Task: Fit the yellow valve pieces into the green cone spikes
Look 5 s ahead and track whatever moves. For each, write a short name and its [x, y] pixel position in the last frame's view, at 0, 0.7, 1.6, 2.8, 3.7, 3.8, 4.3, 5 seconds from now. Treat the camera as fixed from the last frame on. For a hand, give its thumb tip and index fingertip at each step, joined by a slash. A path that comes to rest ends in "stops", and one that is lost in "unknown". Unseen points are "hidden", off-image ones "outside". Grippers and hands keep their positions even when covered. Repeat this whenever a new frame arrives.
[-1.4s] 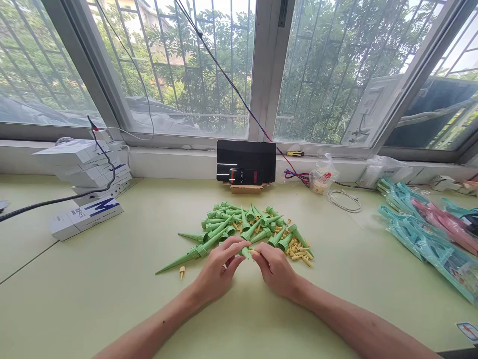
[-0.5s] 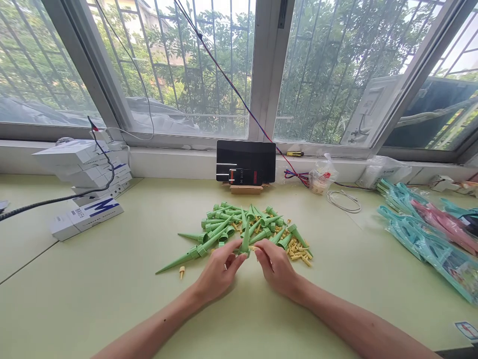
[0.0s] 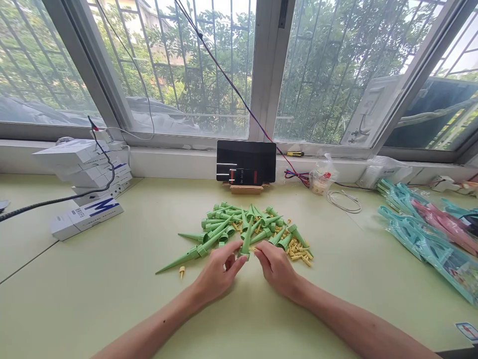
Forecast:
green cone spike: [246, 242] [246, 249] [244, 250] [246, 262] [246, 252] [246, 251] [248, 248] [242, 253]
left hand: [244, 257]/[246, 247] [243, 255]/[251, 245] [244, 244]/[245, 242] [244, 253]/[244, 243] [242, 257]/[246, 244] [242, 256]/[246, 244] [240, 247]/[242, 243] [239, 242]/[238, 264]

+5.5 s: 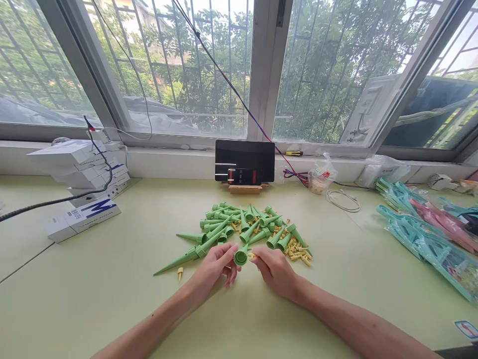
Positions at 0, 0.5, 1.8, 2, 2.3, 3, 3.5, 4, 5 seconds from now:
green cone spike: [242, 254] [244, 250] [246, 248] [246, 248] [247, 249] [245, 250] [245, 254] [243, 256] [244, 266]
left hand: [239, 244]/[238, 263] [242, 249]/[239, 261] [243, 255]/[248, 250] [242, 256]/[249, 251] [242, 258]/[250, 250] [243, 247]/[245, 241] [244, 247]/[245, 251] [244, 248]/[242, 265] [247, 257]/[247, 259]
right hand: [255, 257]/[255, 267] [255, 256]/[259, 270] [256, 255]/[265, 269] [257, 256]/[266, 269] [257, 255]/[267, 269] [256, 253]/[260, 267] [256, 255]/[251, 262] [254, 256]/[250, 262] [254, 257]/[255, 268]

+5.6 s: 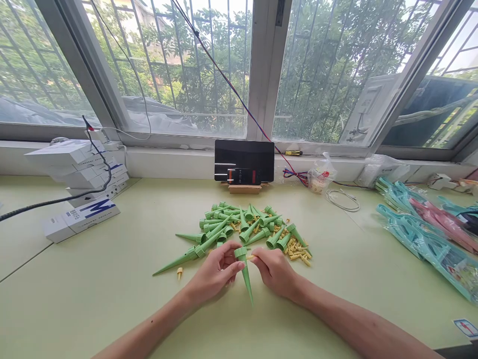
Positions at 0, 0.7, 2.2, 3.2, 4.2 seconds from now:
green cone spike: [244, 270] [244, 268] [244, 262] [241, 256] [242, 255]
left hand: [245, 260]/[245, 251] [243, 263]/[245, 249] [236, 265]/[251, 255] [240, 245]/[238, 268] [242, 250]/[238, 272]
right hand: [253, 258]/[261, 270] [253, 259]/[262, 271] [256, 263]/[262, 275] [254, 259]/[250, 264] [253, 262]/[253, 270]

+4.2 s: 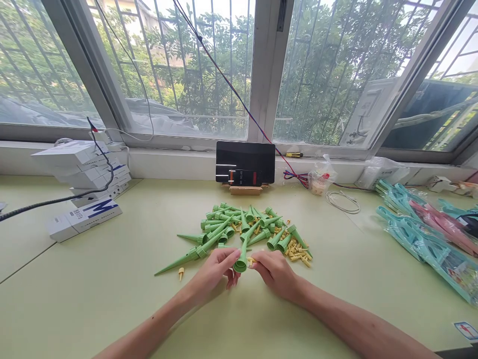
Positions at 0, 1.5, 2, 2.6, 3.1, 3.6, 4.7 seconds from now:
yellow valve piece: [250, 262] [252, 257] [251, 253] stops
left hand: [243, 250]/[239, 273] [246, 265]/[239, 271] [244, 261]/[245, 259] [242, 257]/[245, 250] [240, 257]/[246, 249] [235, 253]/[247, 250] [241, 244]/[237, 264]
right hand: [254, 263]/[254, 270] [255, 256]/[262, 271] [254, 253]/[261, 268] [252, 254]/[258, 267] [252, 253]/[258, 267] [251, 254]/[258, 266] [253, 254]/[250, 260]

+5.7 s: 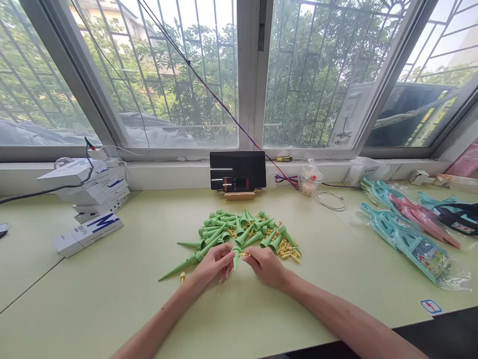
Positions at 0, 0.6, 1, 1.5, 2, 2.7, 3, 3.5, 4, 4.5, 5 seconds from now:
left hand: [238, 253]/[236, 258] [238, 254]/[237, 255] [239, 256]/[238, 252] [240, 259]/[239, 249] [239, 260]/[241, 247] [240, 261]/[246, 248] [241, 261]/[246, 247] [240, 253]/[239, 244] stops
right hand: [245, 258]/[245, 264] [246, 257]/[246, 262] [247, 256]/[247, 262] [248, 253]/[249, 261] [248, 253]/[253, 262] [248, 247]/[252, 266] [247, 246]/[255, 267] [247, 253]/[242, 250] [247, 255]/[246, 260] [245, 249]/[250, 268] [246, 251]/[249, 263]

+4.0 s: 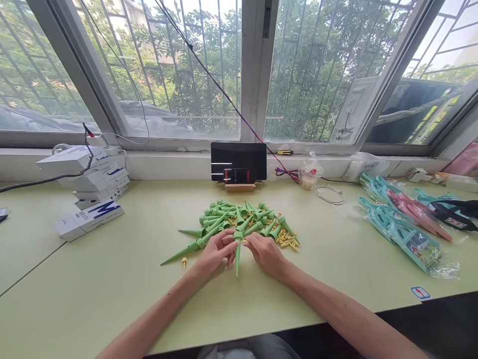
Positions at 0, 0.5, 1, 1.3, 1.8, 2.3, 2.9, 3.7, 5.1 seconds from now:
left hand: [241, 241]/[239, 235] [242, 244]/[241, 235] [241, 240]/[239, 234] [240, 239]/[238, 233] [240, 242]/[240, 236] [241, 242]/[241, 240] [240, 240]/[240, 245] stops

